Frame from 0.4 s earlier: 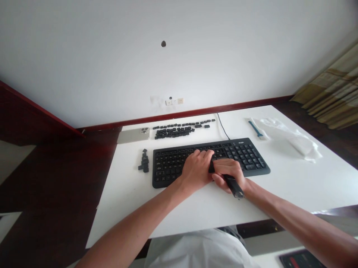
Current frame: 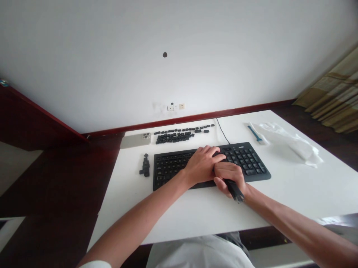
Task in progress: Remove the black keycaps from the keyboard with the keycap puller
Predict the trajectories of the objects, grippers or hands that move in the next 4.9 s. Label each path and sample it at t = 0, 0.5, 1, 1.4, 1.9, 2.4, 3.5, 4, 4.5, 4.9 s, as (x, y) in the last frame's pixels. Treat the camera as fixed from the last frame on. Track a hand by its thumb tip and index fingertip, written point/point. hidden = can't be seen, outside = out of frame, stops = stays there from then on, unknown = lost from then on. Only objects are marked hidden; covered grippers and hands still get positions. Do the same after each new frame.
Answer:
black keycap puller: (229, 184) (232, 183) (234, 181) (239, 184) (254, 144) hidden (223, 115) stops
black keycap: hidden hidden hidden hidden hidden (210, 151) (193, 144) (193, 142) (193, 138) (192, 137)
left hand: (222, 168)/(224, 161) (227, 171)/(236, 160) (227, 170)/(237, 160) (227, 168)/(237, 161) (220, 148)/(220, 156) (215, 154)/(215, 151) (193, 140)/(194, 142) (193, 145)/(192, 145) (190, 140)/(193, 140) (217, 164)/(214, 145)
right hand: (215, 177)/(225, 187) (217, 175)/(226, 186) (218, 173)/(226, 184) (223, 174)/(231, 186) (236, 134)/(247, 150) unknown

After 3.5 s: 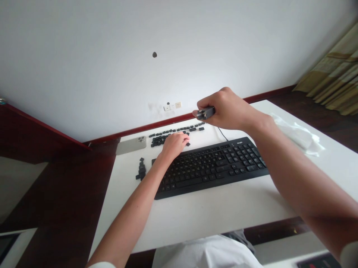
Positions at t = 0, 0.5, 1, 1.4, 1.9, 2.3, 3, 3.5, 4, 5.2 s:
black keycap puller: (210, 113) (209, 114) (207, 115) (208, 114) (207, 116) (210, 117) (215, 106) (227, 124) (219, 134) (220, 134)
black keyboard: (210, 166) (210, 166) (210, 166) (210, 166) (210, 165) (207, 162) (201, 157) (197, 161) stops
black keycap: (188, 144) (187, 142) (187, 137) stops
left hand: (188, 139)/(189, 142) (189, 145)/(188, 145) (185, 140)/(189, 139) (212, 162)/(209, 143) (219, 195)/(223, 153) (214, 187)/(219, 151) (211, 176)/(209, 144) (220, 171)/(210, 153) (220, 171)/(210, 154) (211, 156)/(209, 155)
right hand: (198, 114)/(218, 114) (198, 116)/(216, 116) (197, 118)/(214, 117) (202, 118)/(212, 119) (200, 119)/(212, 121) (201, 118)/(214, 121) (192, 112)/(215, 116) (218, 116)/(225, 129) (208, 126)/(220, 137) (208, 129)/(220, 138)

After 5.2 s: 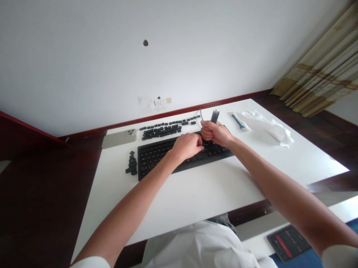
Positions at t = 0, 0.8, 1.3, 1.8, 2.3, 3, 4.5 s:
black keycap puller: (211, 127) (211, 127) (214, 126) (213, 127) (218, 129) (223, 132) (212, 132)
right hand: (201, 121)/(212, 131) (200, 121)/(208, 131) (204, 118)/(212, 129) (204, 120)/(214, 128) (208, 121)/(218, 130) (217, 121)/(224, 133) (204, 124)/(212, 132)

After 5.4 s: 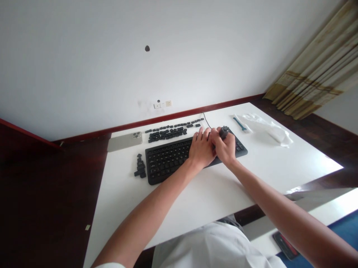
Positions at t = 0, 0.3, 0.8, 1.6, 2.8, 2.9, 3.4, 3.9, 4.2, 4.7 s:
black keycap puller: (222, 136) (220, 137) (224, 133) (236, 116) (219, 125) (219, 124) (218, 125) (218, 125) (217, 125) (221, 119)
wide black keycap: hidden hidden hidden (205, 144) (199, 147) (198, 144) (195, 133) stops
left hand: (217, 147)/(215, 133) (216, 148)/(219, 137) (216, 150)/(219, 140) (209, 146)/(208, 145) (203, 153)/(208, 149) (202, 148)/(206, 144) (192, 133)/(193, 133) (194, 133)/(195, 134) (192, 132)/(192, 133) (187, 145)/(186, 148)
right hand: (213, 128)/(217, 141) (210, 130)/(217, 144) (214, 124)/(220, 140) (227, 109)/(235, 120) (211, 127)/(225, 129) (211, 126)/(225, 129) (209, 126)/(223, 129) (210, 126)/(221, 130) (209, 126)/(221, 130) (213, 117)/(213, 126)

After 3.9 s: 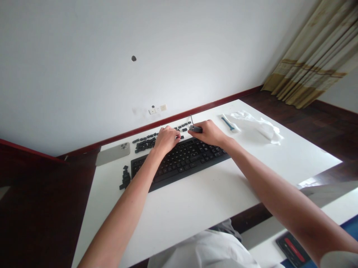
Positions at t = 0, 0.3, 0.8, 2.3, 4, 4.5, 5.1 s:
black keycap puller: (198, 130) (198, 130) (200, 123) (186, 124) (137, 165) (143, 164) (144, 164)
left hand: (180, 138)/(181, 140) (177, 138)/(178, 139) (169, 154)/(169, 157) (160, 189)/(157, 153) (131, 181)/(132, 184) (149, 193)/(144, 184) (150, 190)/(145, 184)
right hand: (190, 132)/(202, 135) (190, 132)/(202, 135) (191, 123)/(195, 131) (181, 133)/(189, 130) (115, 188)/(130, 187) (130, 176)/(142, 177) (133, 175)/(143, 178)

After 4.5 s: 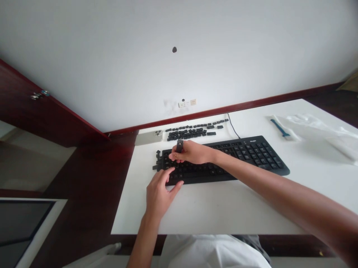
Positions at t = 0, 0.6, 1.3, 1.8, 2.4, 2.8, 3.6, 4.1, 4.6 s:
black keycap puller: (179, 151) (179, 151) (179, 153) (176, 155) (172, 156) (171, 180) (178, 199) (179, 204) (175, 199)
left hand: (178, 179)/(174, 170) (179, 177)/(174, 170) (179, 177)/(175, 170) (179, 177)/(174, 170) (178, 177)/(173, 172) (172, 178)/(170, 181) (170, 177)/(173, 177) (185, 173)/(192, 160) (184, 171)/(193, 161)
right hand: (168, 159)/(175, 162) (169, 159)/(176, 164) (172, 160)/(178, 166) (172, 159)/(182, 162) (165, 162)/(176, 166) (163, 186)/(170, 180) (162, 203)/(174, 197) (162, 204)/(173, 203) (161, 200)/(173, 201)

